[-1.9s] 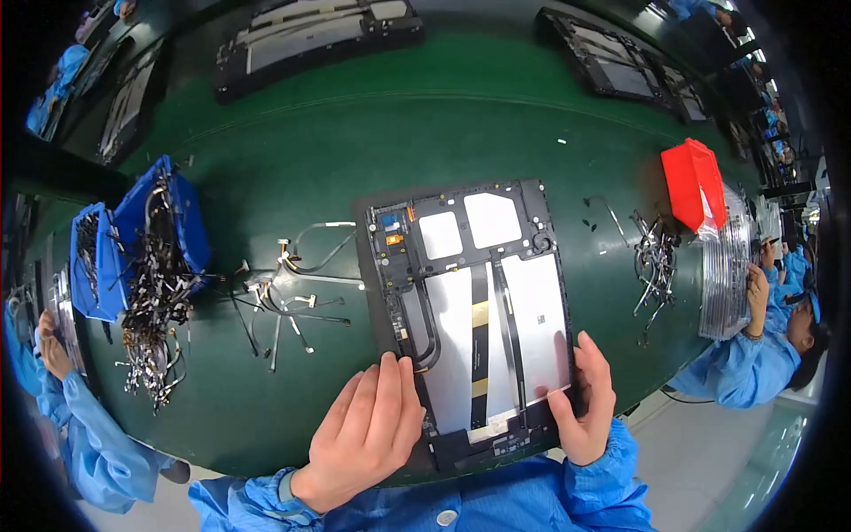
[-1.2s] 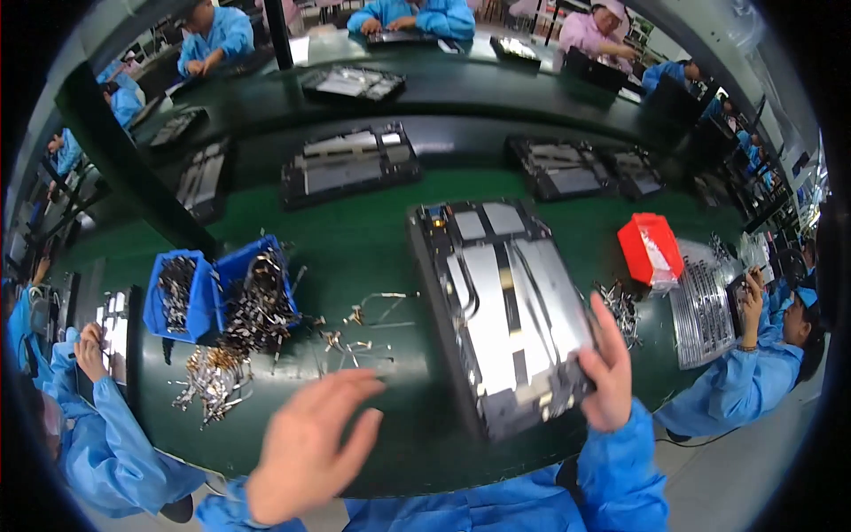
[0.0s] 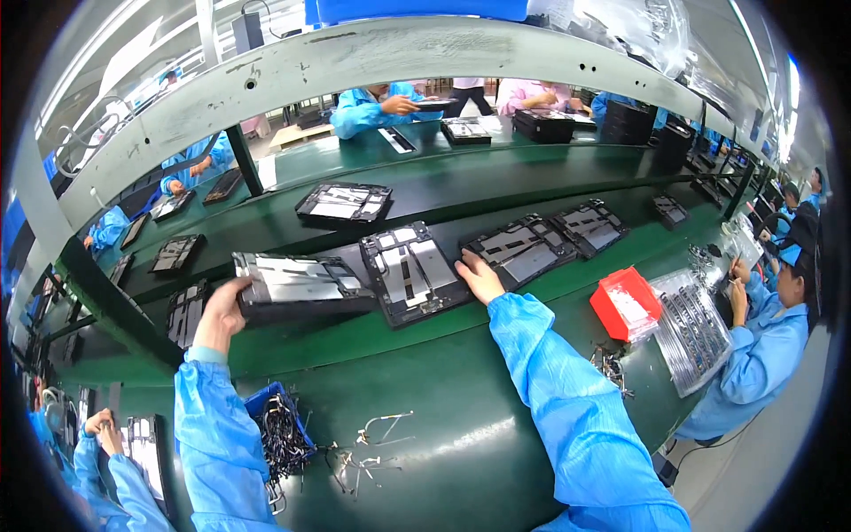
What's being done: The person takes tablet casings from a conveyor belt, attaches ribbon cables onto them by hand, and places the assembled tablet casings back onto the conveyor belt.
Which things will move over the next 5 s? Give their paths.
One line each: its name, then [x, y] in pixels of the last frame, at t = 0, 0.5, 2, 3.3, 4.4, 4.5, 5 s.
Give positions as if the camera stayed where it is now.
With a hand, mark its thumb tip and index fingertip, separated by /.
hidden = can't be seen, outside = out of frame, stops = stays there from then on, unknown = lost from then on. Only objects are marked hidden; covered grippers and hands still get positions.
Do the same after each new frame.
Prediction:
black tablet casing: [412, 273] [261, 294] stops
black tablet casing: [303, 282] [407, 404] [502, 446] stops
black ribbon cable: hidden hidden [473, 432] [522, 481] [492, 471] [492, 476] [489, 484]
left hand: [247, 275]/[256, 276] [426, 482]/[379, 454] [452, 483]/[454, 470] [516, 501]/[523, 471] [464, 512]/[472, 490] [465, 512]/[473, 494] [472, 500]/[472, 490]
right hand: [455, 264]/[463, 249] [512, 362]/[501, 335] [471, 459]/[467, 456] [588, 401]/[576, 398] [497, 471]/[491, 462] stops

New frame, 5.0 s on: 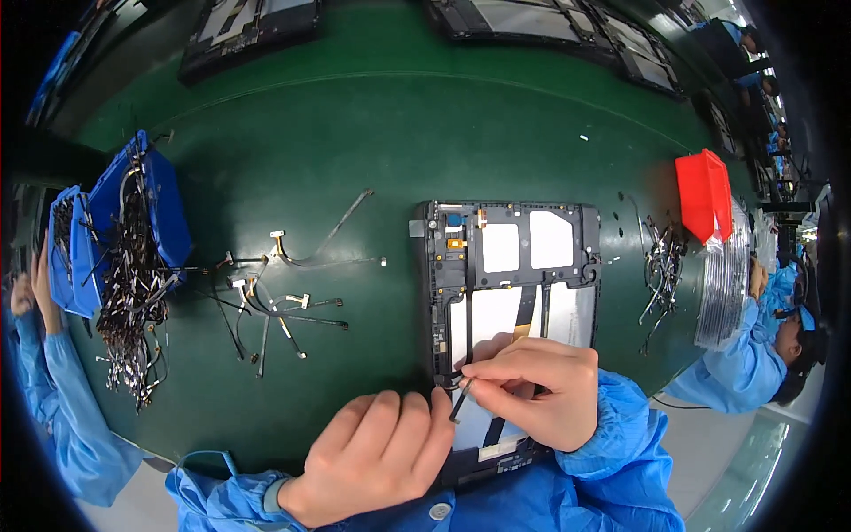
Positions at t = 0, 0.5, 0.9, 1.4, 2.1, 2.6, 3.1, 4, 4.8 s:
black tablet casing: [511, 330] [511, 330] [511, 330] [511, 330] [511, 330] [496, 343] [688, 243] [545, 145] outside
black tablet casing: [519, 19] [519, 19] [519, 19] [519, 19] [519, 19] [519, 19] outside outside [472, 281]
black ribbon cable: [460, 399] [457, 386] [474, 354] [462, 352] [460, 347] [448, 332] hidden hidden hidden
left hand: [425, 418]/[429, 399] [465, 427]/[464, 416] [468, 416]/[446, 421] [462, 415]/[443, 423] [463, 416]/[442, 422] [441, 449]/[415, 392] [316, 4]/[273, 18] outside [475, 423]/[438, 375]
right hand: [474, 388]/[473, 365] [476, 374]/[475, 340] [479, 347]/[472, 329] [472, 325]/[472, 304] [491, 376]/[480, 328] [547, 367]/[588, 304] [705, 311]/[720, 249] [600, 160]/[593, 115] [675, 365]/[674, 353]

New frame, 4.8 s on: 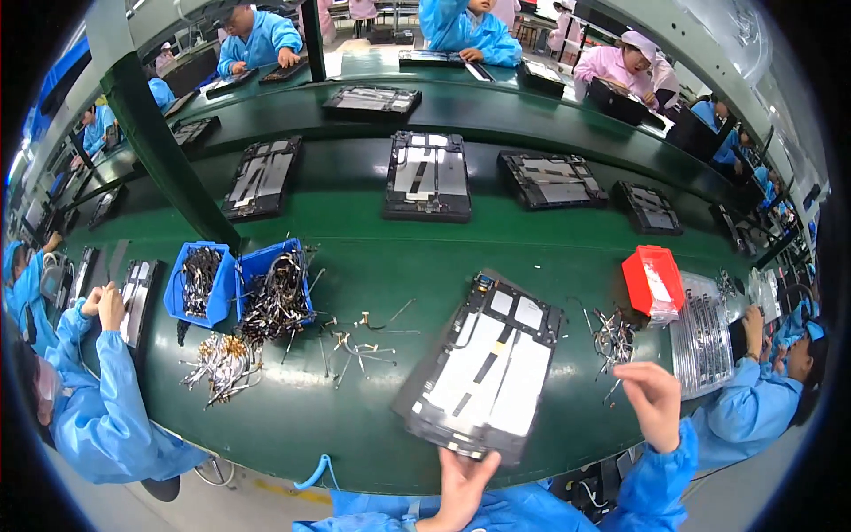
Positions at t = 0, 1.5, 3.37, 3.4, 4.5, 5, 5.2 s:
black tablet casing: [484, 366] [509, 373] stops
black ribbon cable: hidden [463, 365] [486, 427] [489, 424] [474, 387] [483, 376] [486, 374]
left hand: [486, 454]/[460, 426] [455, 408]/[468, 397] [469, 454]/[483, 432] [468, 452]/[479, 431] [467, 416]/[472, 404] [480, 427]/[471, 410] [483, 426]/[467, 411]
right hand: [627, 386]/[619, 375] [501, 387]/[485, 361] [496, 417]/[484, 396] [494, 409]/[485, 390] [479, 383]/[478, 372] [491, 365]/[491, 355] [491, 368]/[489, 354]

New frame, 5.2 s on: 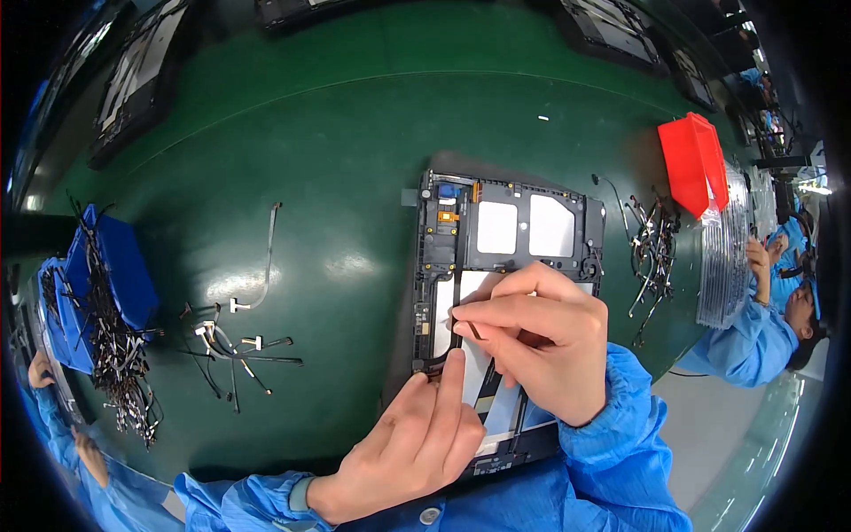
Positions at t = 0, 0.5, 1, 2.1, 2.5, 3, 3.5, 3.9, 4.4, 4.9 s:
black tablet casing: [503, 317] [503, 317] [503, 317] [565, 324] [488, 191] [334, 7] outside stops
black tablet casing: [326, 8] [326, 8] [326, 8] [305, 1] outside hidden [324, 350] [473, 346] stops
black ribbon cable: [463, 335] [456, 330] [453, 339] [485, 303] [374, 142] hidden hidden hidden hidden hidden
black ribbon cable: [269, 263] [269, 263] [269, 263] hidden hidden hidden hidden [274, 283] [244, 299] [484, 437]
left hand: [466, 419]/[436, 407] [468, 422]/[438, 411] [459, 416]/[434, 414] [255, 36]/[213, 40] outside unknown
right hand: [472, 330]/[466, 309] [474, 298]/[473, 279] [481, 366]/[471, 310] [603, 367]/[636, 276] [540, 190]/[537, 120] outside outside [304, 320]/[281, 295] [236, 303]/[216, 292] [536, 472]/[528, 473]

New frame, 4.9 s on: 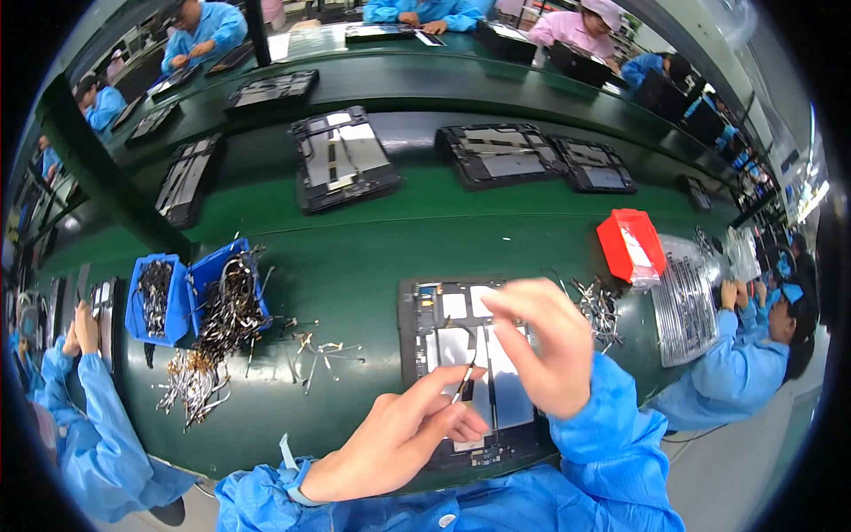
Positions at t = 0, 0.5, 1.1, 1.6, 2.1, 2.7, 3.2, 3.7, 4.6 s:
black ribbon cable: [469, 368] [524, 379] [503, 394] [472, 412] [436, 384] [434, 383] [436, 390] [449, 370] [438, 359]
left hand: [462, 412]/[475, 376] [498, 415]/[515, 391] [481, 420]/[494, 400] [449, 438]/[469, 414] [432, 426]/[423, 402] [437, 417]/[416, 400] [465, 432]/[448, 420] [469, 426]/[439, 418] [466, 428]/[430, 419]
right hand: [487, 349]/[475, 321] [534, 377]/[537, 359] [618, 290]/[617, 282] [515, 402]/[494, 382] [443, 390]/[439, 368] [443, 389]/[439, 369] [445, 387]/[444, 367] [452, 370]/[447, 355] [446, 347]/[443, 329]

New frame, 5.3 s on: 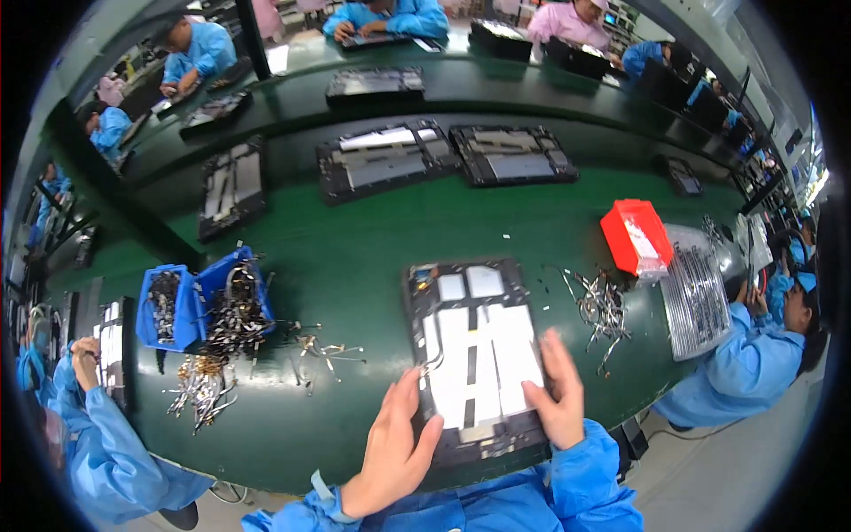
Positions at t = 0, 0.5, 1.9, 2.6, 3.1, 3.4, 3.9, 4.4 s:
black tablet casing: [476, 359] [520, 332] [367, 160] stops
black tablet casing: [386, 158] [367, 163] [419, 337] [477, 364] stops
black ribbon cable: [437, 352] [490, 318] hidden hidden hidden hidden hidden hidden
black ribbon cable: hidden hidden hidden [308, 326] [355, 352] [427, 387] [461, 398] [467, 382]
left hand: [441, 421]/[408, 372] [323, 184]/[299, 189] [358, 394]/[354, 363] [463, 497]/[481, 494] [303, 375]/[312, 352] [378, 411]/[422, 398] [463, 440]/[477, 408] [484, 431]/[489, 416]
right hand: [525, 385]/[546, 334] [576, 372]/[589, 329] [509, 152]/[505, 144] [320, 329]/[315, 324] [384, 333]/[371, 329] [437, 362]/[421, 360] [476, 431]/[470, 405] [490, 421]/[493, 401]

